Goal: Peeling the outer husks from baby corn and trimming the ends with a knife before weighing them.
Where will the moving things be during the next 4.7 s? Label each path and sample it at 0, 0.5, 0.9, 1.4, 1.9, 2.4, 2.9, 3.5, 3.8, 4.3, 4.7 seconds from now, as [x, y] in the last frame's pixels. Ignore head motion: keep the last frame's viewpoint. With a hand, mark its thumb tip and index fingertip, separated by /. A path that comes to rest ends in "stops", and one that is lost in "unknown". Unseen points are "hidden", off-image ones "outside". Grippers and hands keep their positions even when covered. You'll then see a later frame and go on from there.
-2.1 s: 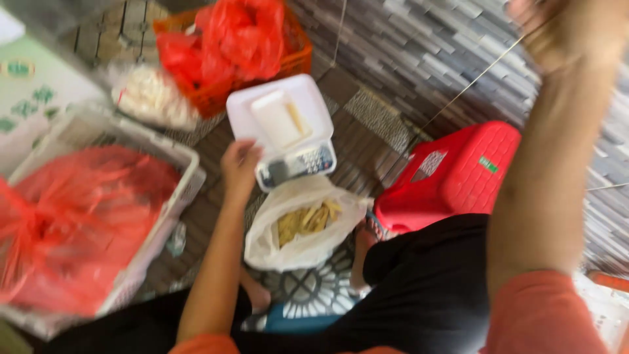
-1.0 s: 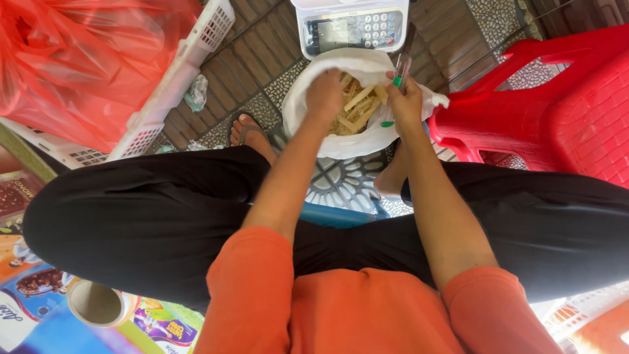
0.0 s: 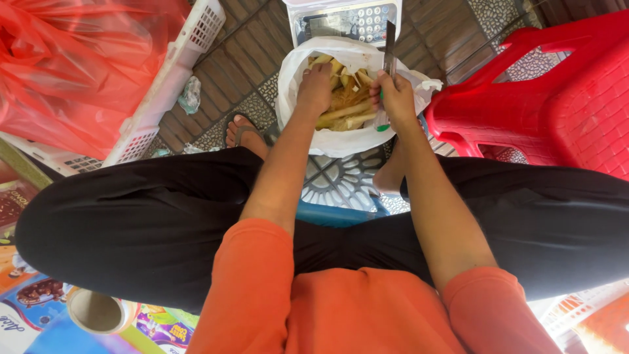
utility knife with clear and green handle: [386, 77] [392, 78] [380, 84] [395, 96] [383, 111] [383, 109] [384, 109] [386, 109] [389, 108] [393, 117] [396, 136]
baby corn ear: hidden hidden [357, 81] [349, 75] [353, 77] [352, 79] [353, 84] [355, 91] [359, 94] [358, 95] [348, 89]
left hand: [327, 89]/[329, 65] [340, 100]/[334, 79] [359, 89]/[352, 75] [362, 88]/[360, 62] [363, 88]/[364, 61] [364, 90]/[364, 63] [366, 93]/[364, 68] [367, 101]/[365, 84] [371, 105]/[372, 93] [368, 107]/[370, 91] [360, 95]/[360, 79]
right hand: [380, 76]/[376, 80] [383, 72]/[389, 47] [357, 90]/[366, 80] [381, 76]/[382, 56] [370, 105]/[376, 67] [370, 104]/[373, 70] [370, 98]/[374, 74] [374, 97]/[377, 82] [375, 98]/[377, 83] [376, 98]/[376, 87] [379, 100]/[377, 96]

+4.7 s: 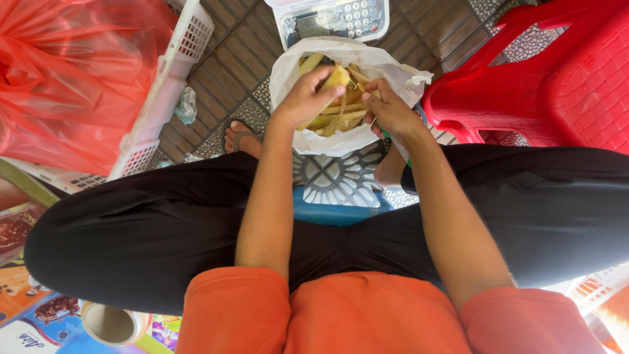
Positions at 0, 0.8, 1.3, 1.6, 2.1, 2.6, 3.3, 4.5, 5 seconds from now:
utility knife with clear and green handle: [384, 130] [365, 120] [365, 119] [365, 121] [364, 118] [363, 117] [363, 117] [362, 115] [361, 120]
baby corn ear: [331, 85] [320, 85] [322, 85] [324, 80] [325, 76] [323, 74] stops
left hand: [345, 91]/[343, 74] [326, 76]/[328, 89] [329, 78]/[331, 86] [333, 86]/[334, 73] [335, 80]/[335, 69] [334, 75]/[334, 62] [334, 74]/[330, 73] [336, 73]/[337, 54] [324, 56]/[321, 39]
right hand: [364, 94]/[362, 90] [353, 93]/[346, 64] [353, 92]/[346, 66] [352, 91]/[348, 67] [353, 88]/[350, 63] [352, 87]/[352, 63] [353, 86]/[354, 61] [355, 84]/[356, 61] [355, 84]/[350, 58]

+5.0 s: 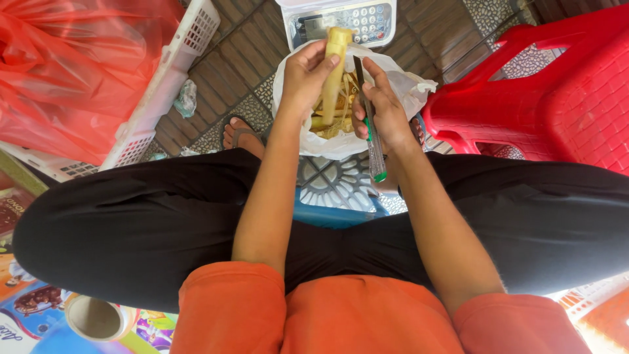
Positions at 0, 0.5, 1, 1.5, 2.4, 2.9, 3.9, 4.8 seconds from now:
utility knife with clear and green handle: [370, 122] [362, 138] [373, 127] [376, 120] [366, 135] [372, 150] stops
baby corn ear: [333, 71] [336, 58] [318, 60] [344, 66] [324, 70] [339, 74] [347, 78] [345, 66]
left hand: [338, 56]/[336, 40] [335, 50]/[331, 27] [327, 48]/[326, 31] [342, 59]/[346, 44] [329, 68]/[326, 49] [340, 72]/[341, 54] [339, 66]/[341, 58] [339, 71]/[341, 54]
right hand: [367, 86]/[363, 60] [354, 100]/[353, 79] [366, 90]/[363, 74] [371, 78]/[366, 56] [352, 97]/[359, 91] [348, 79]/[349, 77] [354, 81]/[360, 66] [353, 85]/[348, 68]

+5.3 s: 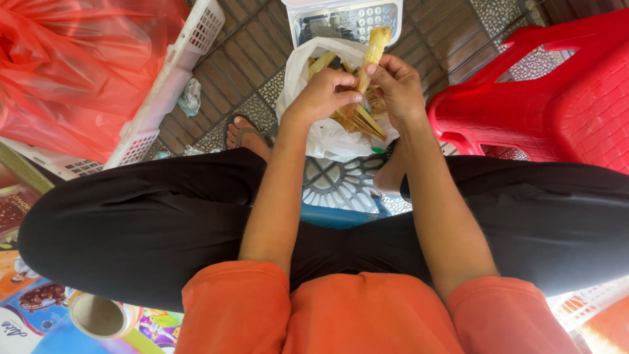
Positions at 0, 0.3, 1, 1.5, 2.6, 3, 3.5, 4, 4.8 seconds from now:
baby corn ear: [372, 59] [365, 69] [376, 65] [392, 55] [369, 62] [370, 65] [366, 68] [365, 70] [373, 71]
left hand: [361, 99]/[357, 92] [351, 83]/[349, 88] [359, 101]/[368, 79] [359, 108]/[350, 109] [373, 74]/[362, 34] [356, 53]/[353, 47] [343, 107]/[334, 87] [363, 57]/[357, 47] [353, 65]/[347, 47]
right hand: [370, 66]/[368, 64] [362, 78]/[361, 77] [383, 67]/[370, 56] [395, 56]/[385, 49] [362, 80]/[377, 68] [359, 80]/[380, 68] [374, 70]/[365, 64] [368, 74]/[365, 67] [381, 71]/[368, 62]

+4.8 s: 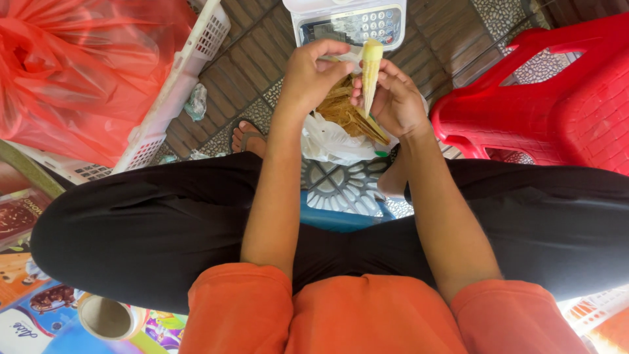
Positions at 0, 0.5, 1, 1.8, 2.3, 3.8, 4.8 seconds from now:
left hand: [351, 67]/[345, 49] [362, 53]/[364, 53] [359, 53]/[361, 42] [347, 80]/[344, 77] [379, 72]/[368, 64] [340, 46]/[330, 49] [370, 63]/[373, 57]
right hand: [378, 73]/[366, 64] [379, 70]/[364, 62] [380, 74]/[363, 71] [386, 67]/[369, 68] [400, 60]/[379, 60] [385, 65]/[371, 70] [370, 78]/[359, 75]

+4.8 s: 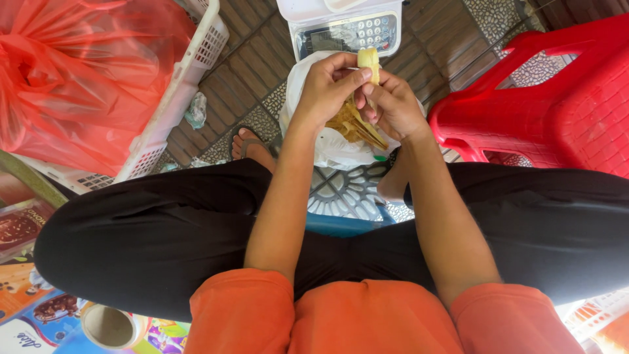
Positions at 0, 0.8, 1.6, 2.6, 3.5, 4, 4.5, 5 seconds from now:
baby corn ear: [369, 72] [331, 58] [354, 60] [346, 70] [351, 60] [341, 54] [364, 55] [377, 49]
left hand: [366, 69]/[368, 64] [333, 44]/[326, 38] [327, 97]/[317, 63] [332, 49]/[330, 45] [352, 74]/[352, 72] [344, 64]/[337, 61] [345, 80]/[343, 84] [349, 112]/[348, 109]
right hand: [366, 84]/[355, 81] [349, 123]/[350, 96] [358, 90]/[348, 90] [351, 98]/[353, 93] [356, 89]/[345, 92] [355, 93]/[344, 93] [365, 84]/[362, 81] [372, 78]/[371, 74]

